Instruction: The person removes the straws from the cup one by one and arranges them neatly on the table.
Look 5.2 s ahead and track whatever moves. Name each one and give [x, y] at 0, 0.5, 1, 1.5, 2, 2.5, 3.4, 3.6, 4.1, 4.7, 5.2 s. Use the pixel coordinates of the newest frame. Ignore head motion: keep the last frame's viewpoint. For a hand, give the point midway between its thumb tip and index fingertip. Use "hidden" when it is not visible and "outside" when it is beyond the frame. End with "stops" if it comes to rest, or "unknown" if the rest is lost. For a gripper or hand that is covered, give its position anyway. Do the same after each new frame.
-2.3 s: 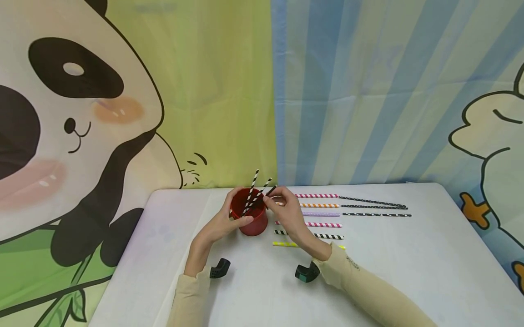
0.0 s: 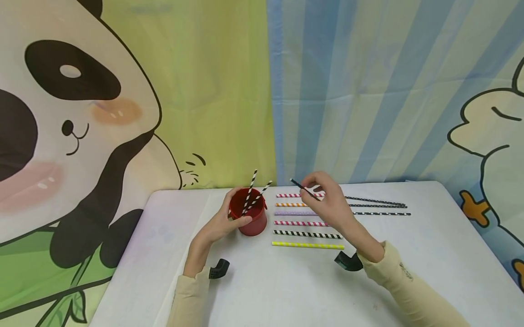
solid black straw: [312, 194] [323, 200] [335, 207] [355, 214] [373, 220] [380, 222] stops
right hand: [299, 190] [308, 203] [319, 210] [340, 216] [357, 222] [364, 224] [364, 225] [364, 225] [360, 222] [345, 219] [319, 213]

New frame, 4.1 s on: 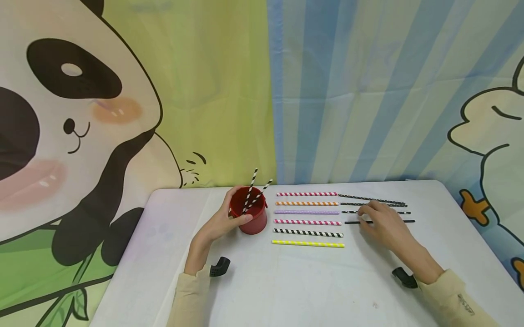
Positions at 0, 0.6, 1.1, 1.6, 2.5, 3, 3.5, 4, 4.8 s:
black-and-white striped straw: [258, 196] [258, 196] [258, 196] [258, 196] [258, 196] [258, 196] [261, 192] [269, 185] [292, 171]
right hand: [360, 221] [345, 218] [319, 211] [284, 204] [260, 195] [259, 194] [263, 187] [273, 177] [300, 164]

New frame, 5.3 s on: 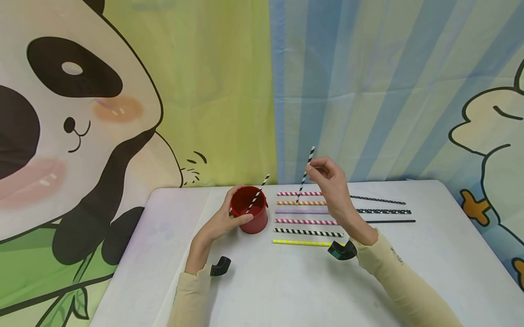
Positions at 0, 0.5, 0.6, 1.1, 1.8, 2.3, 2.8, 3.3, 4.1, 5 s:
black-and-white striped straw: [305, 174] [312, 185] [313, 187] [323, 202] [346, 214] [366, 225] [381, 233] stops
right hand: [306, 167] [307, 178] [306, 182] [311, 203] [326, 216] [346, 225] [363, 235] [365, 237] [365, 237] [358, 231]

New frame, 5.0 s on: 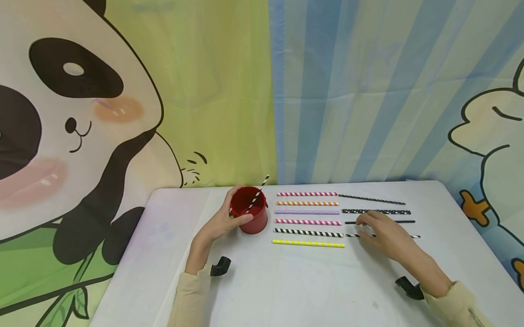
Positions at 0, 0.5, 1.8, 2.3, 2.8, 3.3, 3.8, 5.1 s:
black-and-white striped straw: [257, 194] [257, 194] [257, 194] [257, 194] [258, 192] [262, 189] [269, 185] [321, 207]
right hand: [358, 231] [338, 220] [264, 192] [259, 191] [259, 189] [263, 182] [272, 174] [319, 202]

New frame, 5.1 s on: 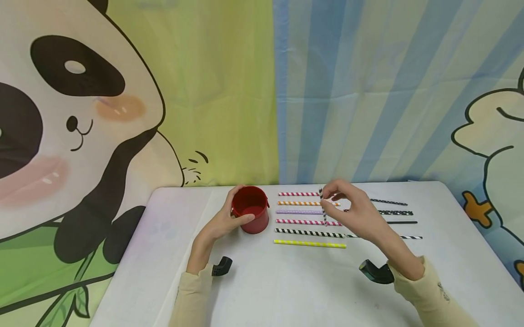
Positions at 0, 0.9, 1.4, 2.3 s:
black-and-white striped straw: [323, 207] [378, 238] [390, 247] [389, 249]
right hand: [321, 202] [361, 239] [372, 247] [365, 237]

